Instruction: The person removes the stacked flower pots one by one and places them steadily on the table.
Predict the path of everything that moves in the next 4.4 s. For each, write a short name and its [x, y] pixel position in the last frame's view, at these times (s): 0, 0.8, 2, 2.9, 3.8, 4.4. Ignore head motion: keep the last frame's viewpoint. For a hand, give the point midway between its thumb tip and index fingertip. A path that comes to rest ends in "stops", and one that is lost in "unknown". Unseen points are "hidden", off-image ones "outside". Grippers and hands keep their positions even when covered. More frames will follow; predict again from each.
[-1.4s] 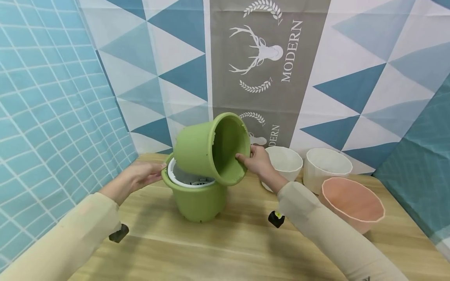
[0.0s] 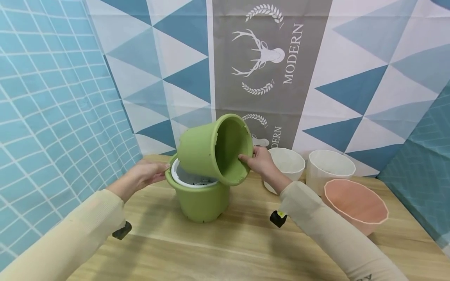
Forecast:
smaller green flower pot: [217, 151] [217, 150] [221, 149] [222, 149] [230, 150] [241, 153]
right hand: [237, 157] [237, 157] [239, 158] [241, 157] [250, 158] [261, 159]

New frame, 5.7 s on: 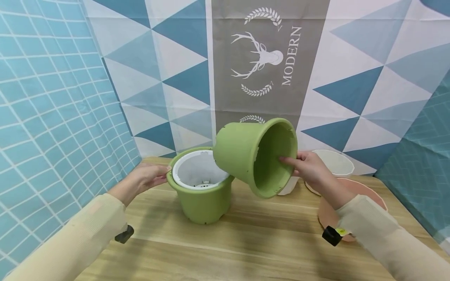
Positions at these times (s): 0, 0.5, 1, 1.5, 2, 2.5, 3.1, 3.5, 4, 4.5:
smaller green flower pot: [256, 156] [266, 155] [268, 172] [272, 175] [279, 182] [284, 188] [285, 195] [283, 199] stops
right hand: [276, 161] [282, 165] [287, 170] [292, 168] [297, 170] [300, 177] [306, 190] [306, 194] [307, 197] [308, 198]

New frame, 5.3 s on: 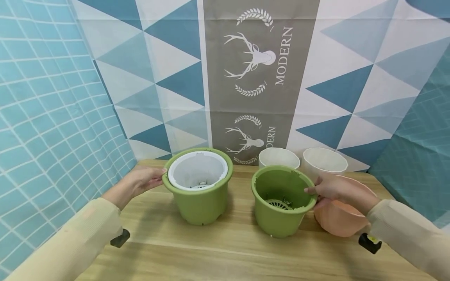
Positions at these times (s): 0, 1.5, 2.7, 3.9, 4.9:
white flower pot with yellow label: [198, 172] [198, 172] [198, 172] [165, 175] [160, 175]
large green flower pot: [199, 193] [199, 193] [196, 193] [169, 196] [164, 197]
left hand: [164, 172] [163, 173] [161, 173] [130, 177] [127, 179]
right hand: [305, 197] [256, 161] [216, 168] [187, 172] [185, 168]

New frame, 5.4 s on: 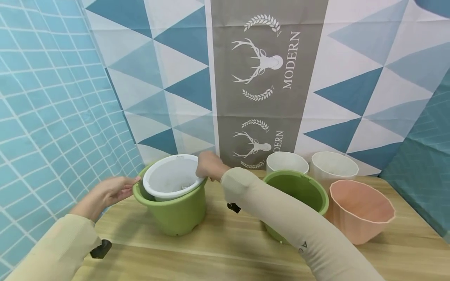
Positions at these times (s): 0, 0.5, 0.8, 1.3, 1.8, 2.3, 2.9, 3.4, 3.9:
white flower pot with yellow label: [174, 177] [174, 176] [174, 175] [177, 169] [178, 168] [180, 165] [182, 160] [184, 158] [185, 156]
right hand: [199, 172] [200, 171] [201, 170] [203, 164] [204, 164] [204, 162] [206, 163] stops

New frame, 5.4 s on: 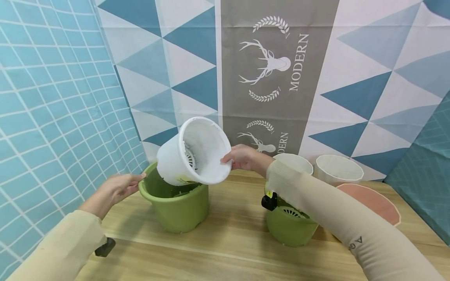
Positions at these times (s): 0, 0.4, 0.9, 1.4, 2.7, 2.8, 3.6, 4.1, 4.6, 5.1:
white flower pot with yellow label: [195, 152] [195, 152] [196, 153] [199, 150] [203, 148] [203, 148] [210, 144] [210, 144] [212, 143] [223, 141]
right hand: [216, 160] [217, 159] [219, 157] [222, 152] [228, 151] [228, 150] [235, 145] [235, 147] [235, 145] [244, 142]

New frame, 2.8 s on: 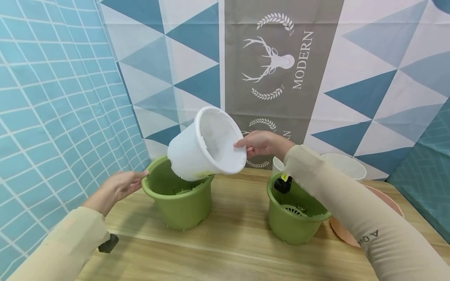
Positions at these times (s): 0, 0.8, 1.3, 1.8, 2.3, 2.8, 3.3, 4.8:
white flower pot with yellow label: [206, 145] [213, 141] [213, 141] [214, 140] [226, 139] [232, 144] [239, 144] [243, 144]
right hand: [230, 148] [238, 143] [237, 145] [238, 143] [247, 140] [252, 139] [258, 138] [262, 133]

